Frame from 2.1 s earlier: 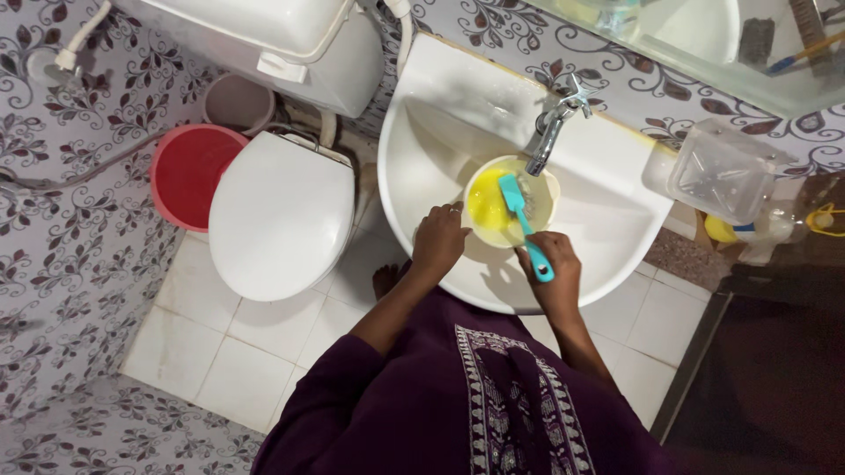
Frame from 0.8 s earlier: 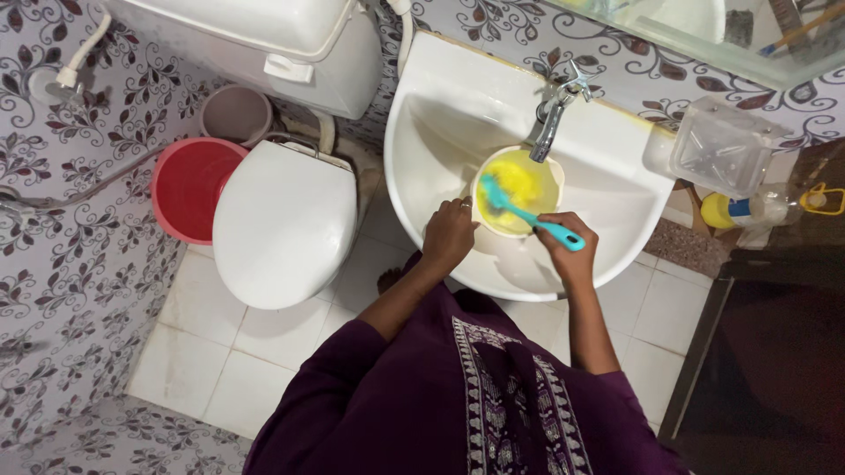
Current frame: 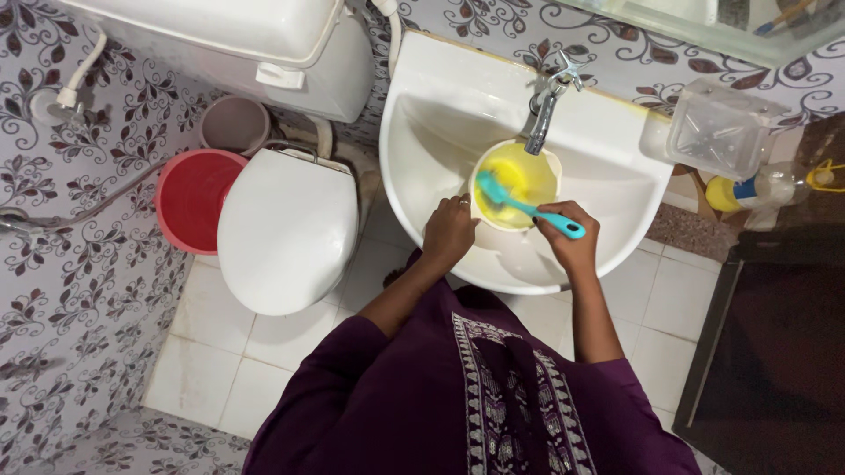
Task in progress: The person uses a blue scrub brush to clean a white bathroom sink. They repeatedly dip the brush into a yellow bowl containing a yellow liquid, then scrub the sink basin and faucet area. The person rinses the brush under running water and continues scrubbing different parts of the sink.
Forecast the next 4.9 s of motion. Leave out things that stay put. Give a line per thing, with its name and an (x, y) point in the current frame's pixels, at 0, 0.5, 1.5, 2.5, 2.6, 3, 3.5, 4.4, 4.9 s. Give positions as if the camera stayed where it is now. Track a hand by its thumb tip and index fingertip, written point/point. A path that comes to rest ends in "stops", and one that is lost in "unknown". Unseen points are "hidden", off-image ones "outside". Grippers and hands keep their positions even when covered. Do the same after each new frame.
turquoise scrub brush: (529, 210) (534, 204) (533, 202) (536, 216) (543, 205) (542, 220) (537, 218) (552, 250) (574, 251)
pale yellow plastic mug: (515, 186) (514, 184) (514, 184) (515, 186) (515, 187) (520, 188) (515, 188) (526, 213) (546, 211)
left hand: (478, 222)/(466, 197) (478, 223)/(466, 197) (480, 223)/(468, 201) (478, 224)/(465, 201) (480, 225)/(467, 203) (482, 225)/(466, 204) (481, 222)/(463, 208) (481, 173)/(463, 186) (493, 173)/(473, 189)
right hand: (538, 222)/(541, 210) (541, 219)/(545, 208) (541, 213)/(545, 204) (545, 218)/(546, 209) (550, 216)/(553, 206) (546, 226)/(550, 216) (541, 224)/(543, 213) (565, 262)/(565, 250) (585, 265)/(587, 250)

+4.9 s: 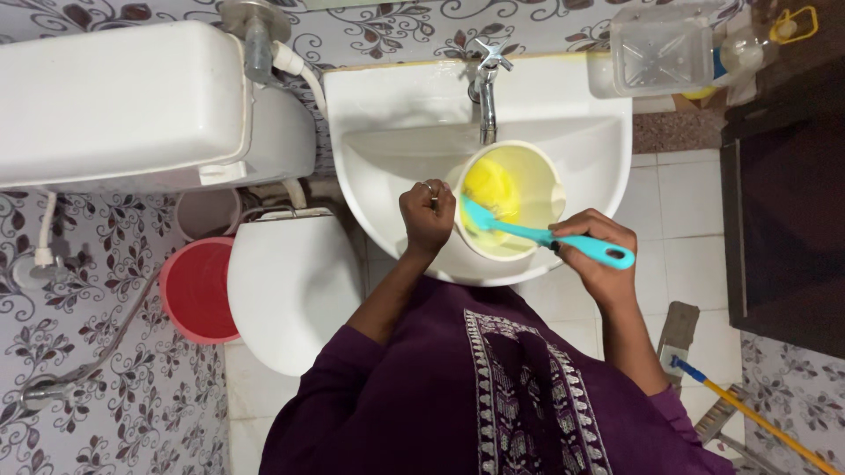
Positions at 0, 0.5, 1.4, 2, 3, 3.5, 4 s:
turquoise scrub brush: (544, 236) (541, 231) (526, 225) (529, 228) stops
pale yellow plastic mug: (508, 202) (501, 200) (481, 206) (483, 204) (489, 209) stops
left hand: (446, 185)/(433, 207) (433, 190)/(420, 217) (415, 203)/(409, 226) (417, 201)/(411, 225) (422, 205)/(416, 225) stops
right hand: (559, 245)/(556, 231) (561, 239)/(556, 226) (545, 230)/(538, 219) (550, 233)/(542, 222) (557, 232)/(550, 221) stops

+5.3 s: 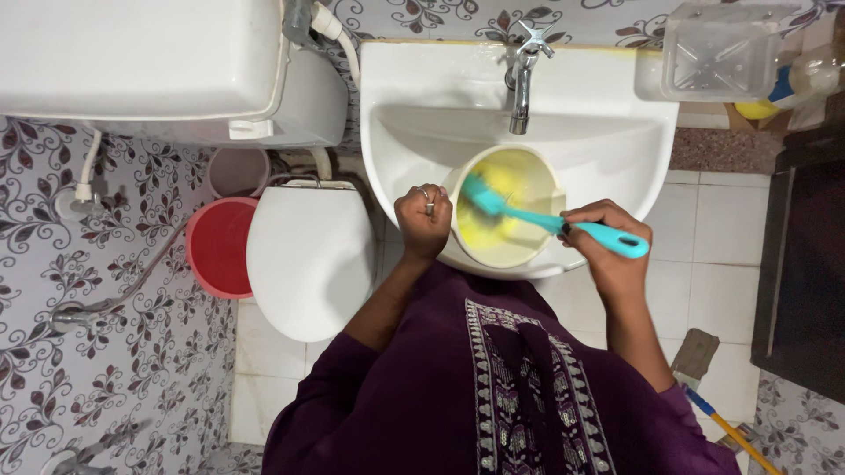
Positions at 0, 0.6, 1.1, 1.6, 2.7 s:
turquoise scrub brush: (553, 224) (545, 226) (585, 147) (510, 121) (627, 196)
pale yellow plastic mug: (507, 207) (496, 203) (457, 164) (422, 146) (459, 28)
left hand: (441, 191)/(430, 214) (433, 190)/(422, 214) (392, 174)/(392, 202) (391, 173)/(386, 175) (487, 63)/(434, 44)
right hand: (574, 232)/(569, 220) (566, 234)/(559, 221) (659, 164)/(645, 157) (519, 148)/(528, 134) (660, 212)/(656, 204)

